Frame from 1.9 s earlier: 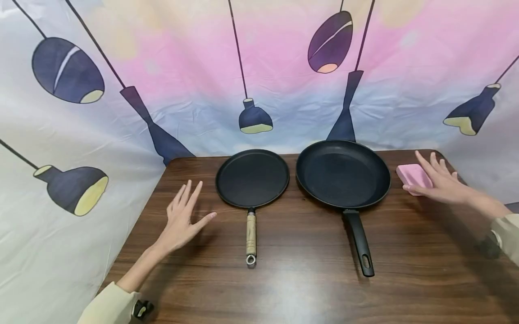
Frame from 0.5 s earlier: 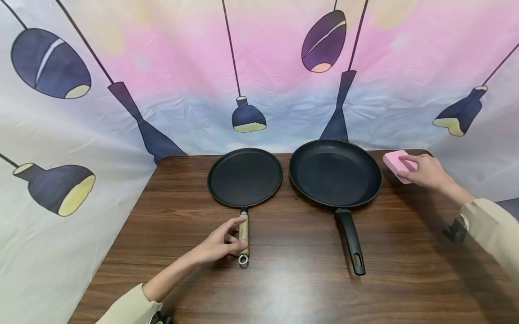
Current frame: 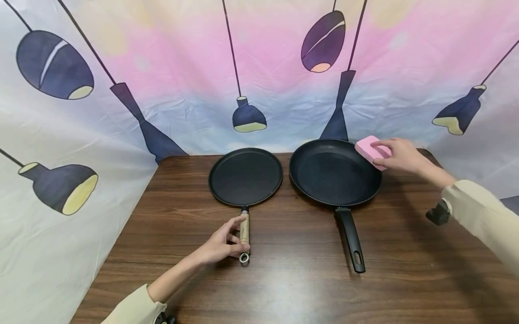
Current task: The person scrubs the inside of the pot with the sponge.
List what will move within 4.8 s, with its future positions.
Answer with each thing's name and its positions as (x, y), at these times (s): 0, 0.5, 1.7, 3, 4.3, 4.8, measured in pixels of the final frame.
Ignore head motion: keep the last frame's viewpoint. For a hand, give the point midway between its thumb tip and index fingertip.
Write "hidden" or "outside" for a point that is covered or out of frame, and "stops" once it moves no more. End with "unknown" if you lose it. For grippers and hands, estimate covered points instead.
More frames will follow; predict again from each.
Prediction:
pink sponge: (373, 152) (317, 154) (260, 178) (225, 189) (231, 191) (221, 171)
right hand: (367, 153) (311, 155) (255, 182) (217, 194) (227, 196) (217, 174)

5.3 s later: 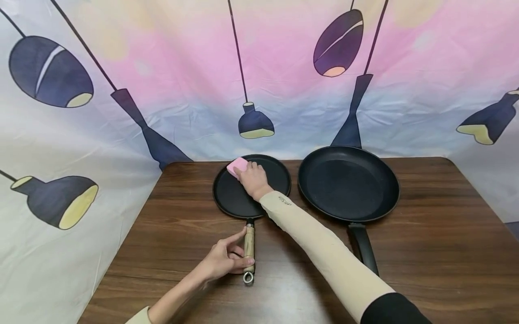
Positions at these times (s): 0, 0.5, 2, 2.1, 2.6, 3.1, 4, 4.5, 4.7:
pink sponge: (238, 168) (263, 166) (232, 200) (229, 198) (233, 172) (263, 166) (258, 195) (230, 198) (226, 186)
right hand: (231, 173) (258, 172) (225, 206) (223, 202) (230, 177) (259, 170) (252, 200) (223, 203) (220, 190)

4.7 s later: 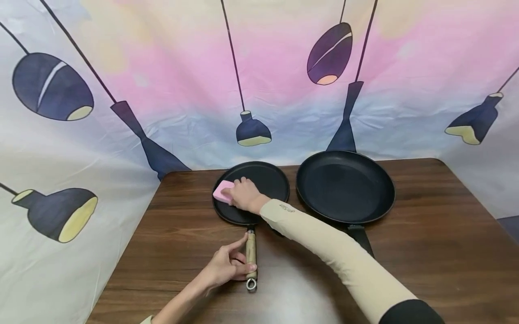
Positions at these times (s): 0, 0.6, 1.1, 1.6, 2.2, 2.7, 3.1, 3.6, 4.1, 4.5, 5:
pink sponge: (225, 193) (233, 181) (234, 201) (240, 179) (245, 187) (252, 195) (254, 187) (260, 198) (263, 178) (266, 193) (239, 208)
right hand: (219, 197) (230, 185) (230, 205) (235, 182) (242, 189) (248, 198) (252, 189) (256, 197) (260, 182) (263, 198) (236, 213)

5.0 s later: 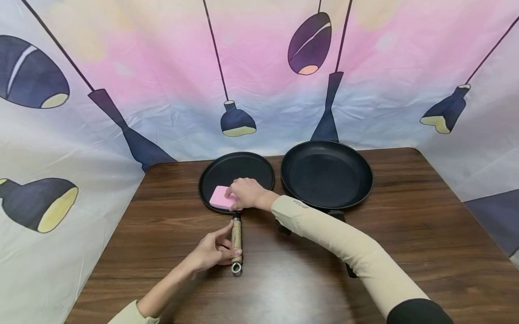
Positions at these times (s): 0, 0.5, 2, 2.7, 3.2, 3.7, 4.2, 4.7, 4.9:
pink sponge: (224, 198) (273, 153) (365, 177) (306, 190) (311, 154) (319, 159) (312, 193) (310, 163) (309, 191)
left hand: (230, 239) (249, 218) (346, 240) (345, 241) stops
right hand: (221, 203) (269, 160) (361, 174) (299, 190) (307, 159) (313, 162) (305, 196) (304, 169) (306, 195)

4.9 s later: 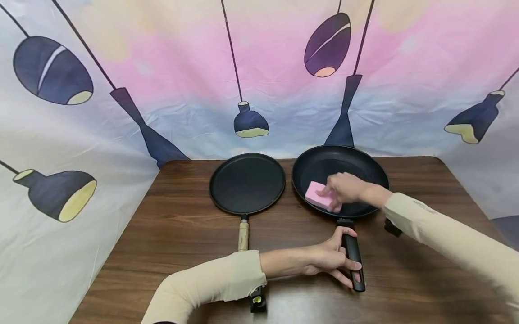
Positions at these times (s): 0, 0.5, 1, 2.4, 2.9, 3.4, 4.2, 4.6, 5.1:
pink sponge: (321, 196) (327, 164) (332, 196) hidden (344, 167) (348, 177) (354, 194) (313, 182) (356, 159)
right hand: (318, 200) (324, 169) (327, 195) unknown

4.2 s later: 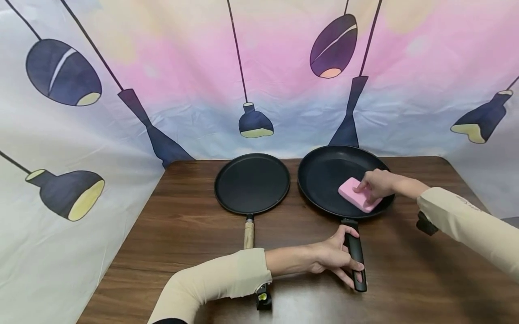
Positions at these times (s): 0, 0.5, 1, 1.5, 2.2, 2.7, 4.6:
pink sponge: (358, 194) (317, 182) (361, 159) (342, 167) (315, 178) (324, 160) (362, 193)
right hand: (351, 198) (310, 183) (358, 161) unknown

